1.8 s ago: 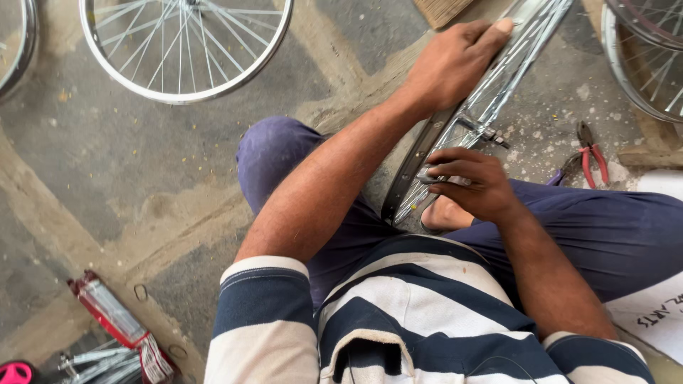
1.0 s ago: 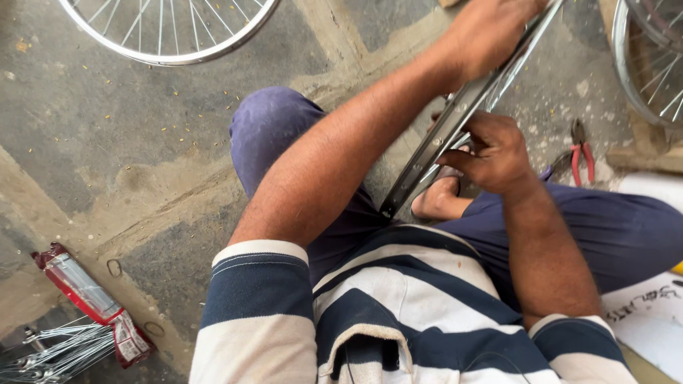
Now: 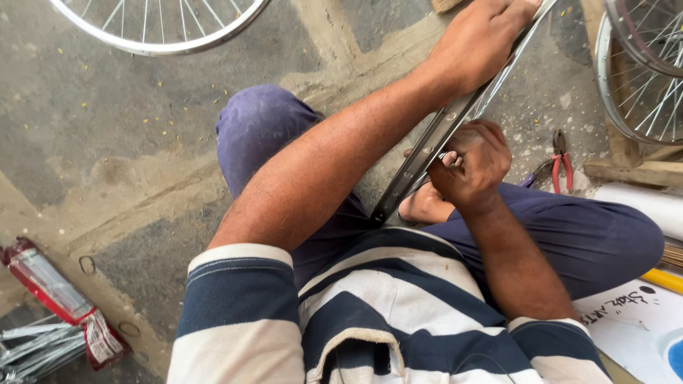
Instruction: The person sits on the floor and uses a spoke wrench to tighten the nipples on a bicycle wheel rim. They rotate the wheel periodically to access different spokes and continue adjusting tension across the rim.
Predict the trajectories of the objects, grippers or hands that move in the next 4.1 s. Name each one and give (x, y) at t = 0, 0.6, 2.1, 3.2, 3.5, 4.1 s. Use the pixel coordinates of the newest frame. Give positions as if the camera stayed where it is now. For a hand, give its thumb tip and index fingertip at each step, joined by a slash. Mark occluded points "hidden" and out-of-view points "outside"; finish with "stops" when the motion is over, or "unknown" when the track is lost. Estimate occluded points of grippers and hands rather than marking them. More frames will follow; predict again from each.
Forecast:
silver spoked bicycle wheel: (461, 105) (465, 111) (466, 118) (469, 120) stops
small metal spoke wrench: (448, 159) (448, 158) hidden hidden hidden (451, 144)
left hand: (527, 7)/(521, 19) (528, 14)/(523, 35) (558, 17)/(540, 45) (523, 45)/(495, 21) (525, 35)/(500, 17) (519, 37)/(489, 22)
right hand: (433, 147)/(447, 137) (411, 158)/(414, 136) (478, 123)/(478, 116) (433, 150)/(421, 132) (429, 137)/(442, 129) (435, 139)/(451, 118)

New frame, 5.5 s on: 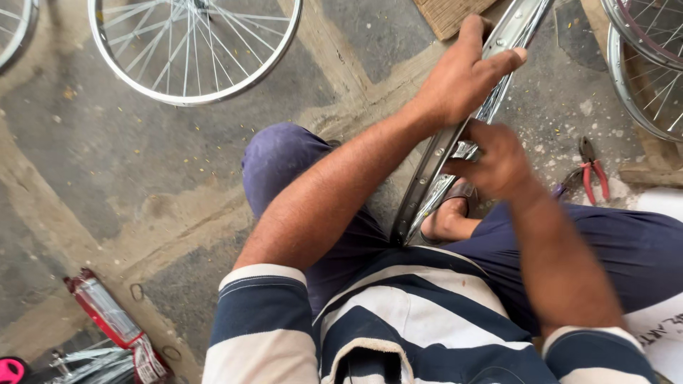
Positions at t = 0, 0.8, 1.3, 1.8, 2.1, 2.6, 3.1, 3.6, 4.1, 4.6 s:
silver spoked bicycle wheel: (470, 119) (465, 116) (457, 125) (459, 123) (461, 126) (475, 120) (460, 125) (458, 124) (455, 130) (464, 145)
small metal spoke wrench: hidden hidden (451, 156) (456, 139) (456, 133) (444, 146) hidden hidden hidden hidden
left hand: (519, 53)/(489, 33) (526, 53)/(497, 28) (526, 41)/(515, 18) (510, 35)/(506, 25) (510, 38)/(504, 2) (508, 60)/outside (511, 62)/(501, 8) (519, 63)/outside (502, 55)/(483, 1) (510, 61)/(492, 10)
right hand: (443, 165)/(447, 134) (452, 171)/(441, 147) (444, 158)/(453, 143) (454, 150)/(466, 139) (449, 140)/(450, 133) (438, 162)/(451, 144) (448, 165)/(429, 141) (435, 154)/(451, 140) (425, 152)/(441, 129) (407, 144)/(409, 132)

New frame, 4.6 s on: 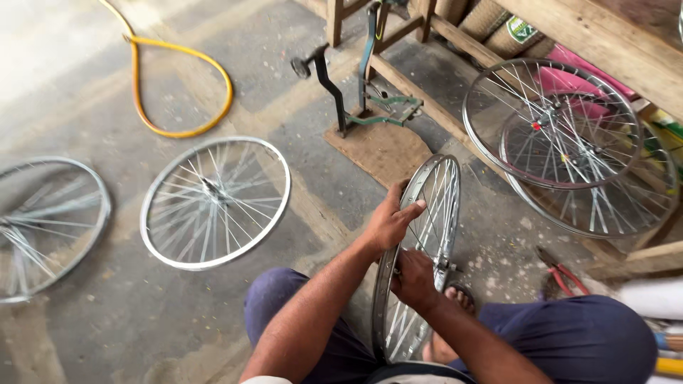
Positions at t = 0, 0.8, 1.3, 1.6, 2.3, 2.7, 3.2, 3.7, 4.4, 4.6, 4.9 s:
silver spoked bicycle wheel: (418, 259) (426, 263) (421, 252) (423, 251) (426, 250) (425, 252) (439, 240) (439, 242) (432, 231) (428, 231) (427, 235)
small metal spoke wrench: hidden (440, 257) (436, 250) (439, 257) (442, 262) (443, 265) (446, 261) (448, 257) (442, 249) (440, 247) (438, 243)
left hand: (422, 203)/(407, 181) (465, 194)/(447, 174) (400, 237)/(413, 236) (407, 240)/(424, 247) (388, 237)/(436, 250) (390, 240)/(427, 252) (423, 252)/(441, 248) (418, 247)/(433, 258) (424, 275)/(413, 225) (419, 286)/(413, 237) (406, 314)/(401, 288)
right hand: (384, 269)/(383, 260) (425, 256)/(439, 245) (425, 255)/(438, 248) (430, 260)/(436, 245) (431, 272)/(420, 244) (412, 255)/(429, 249) (441, 262)/(432, 242) (421, 252)/(431, 231) (433, 251)/(431, 239) (432, 253)/(434, 242) (444, 257)/(450, 247)

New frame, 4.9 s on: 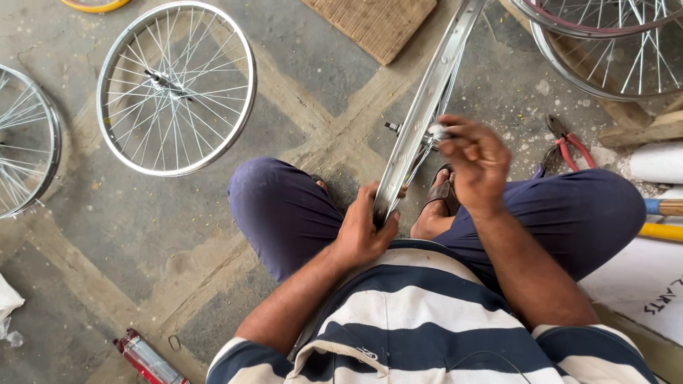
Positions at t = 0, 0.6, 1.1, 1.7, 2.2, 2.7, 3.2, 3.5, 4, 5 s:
small metal spoke wrench: (438, 132) (432, 141) (423, 144) (420, 148) (420, 149) (421, 151) (422, 152) (423, 149) (425, 145) (432, 146)
left hand: (398, 215)/(392, 187) (405, 226)/(388, 189) (416, 196)/(387, 137) (411, 199)/(384, 144) (407, 198)/(380, 144) (407, 199)/(381, 145) (409, 201)/(383, 146) (410, 201)/(382, 147) (409, 199)/(377, 145) (412, 203)/(374, 146)
right hand: (444, 150)/(454, 136) (411, 152)/(407, 125) (424, 147)/(425, 127) (399, 151)/(388, 126) (411, 153)/(393, 132) (411, 143)/(409, 131) (396, 145)/(422, 141) (422, 143)/(410, 130) (403, 149)/(417, 136) (424, 147)/(410, 127)

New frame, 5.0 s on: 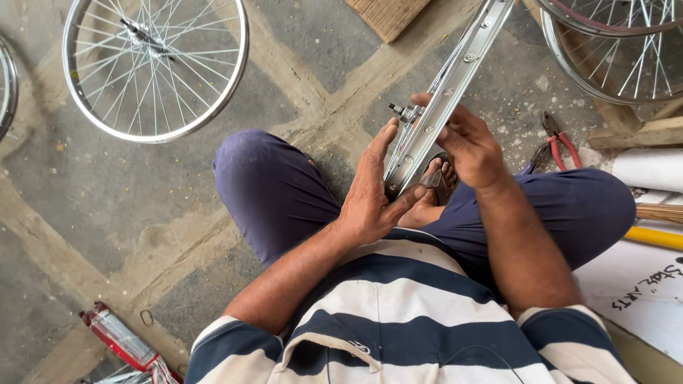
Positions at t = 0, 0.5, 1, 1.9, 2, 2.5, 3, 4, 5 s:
small metal spoke wrench: (446, 135) (450, 137) (451, 134) (447, 135) (446, 133) (440, 130) (432, 123) hidden hidden
left hand: (421, 192)/(388, 129) (421, 192)/(392, 130) (423, 192)/(394, 130) (423, 192)/(394, 129) (422, 191)/(394, 128) (425, 186)/(396, 124) (417, 181)/(389, 123) (415, 184)/(381, 126) (447, 123)/(431, 30)
right hand: (439, 135)/(426, 113) (417, 136)/(438, 123) (411, 135)/(439, 116) (414, 129)/(443, 131) (422, 134)/(434, 127) (415, 125)/(441, 119) (421, 125)/(415, 113) (419, 123)/(409, 114) (436, 118)/(427, 104)

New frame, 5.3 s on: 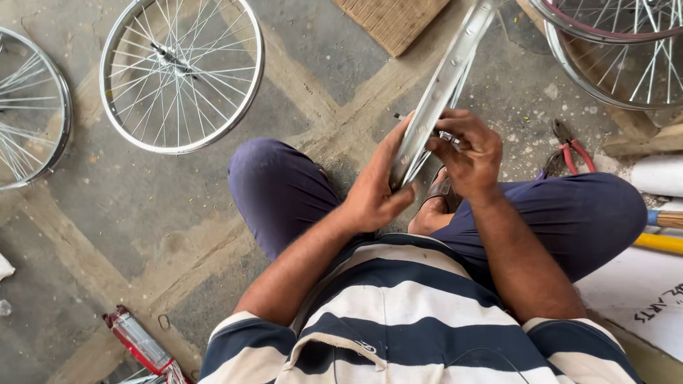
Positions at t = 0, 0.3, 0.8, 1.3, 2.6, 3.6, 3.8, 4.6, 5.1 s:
small metal spoke wrench: (445, 137) (444, 139) (441, 142) (443, 145) hidden hidden hidden hidden (442, 155)
left hand: (406, 191)/(400, 119) (415, 194)/(394, 122) (426, 199)/(390, 123) (426, 200)/(405, 129) (427, 200)/(390, 127) (429, 203)/(389, 129) (428, 202)/(389, 128) (426, 201)/(387, 130) (428, 202)/(394, 130)
right hand: (436, 141)/(444, 125) (429, 142)/(424, 119) (441, 152)/(440, 135) (413, 146)/(422, 121) (445, 152)/(428, 125) (426, 156)/(412, 132) (433, 158)/(418, 133) (435, 144)/(425, 125) (407, 138)/(439, 141)

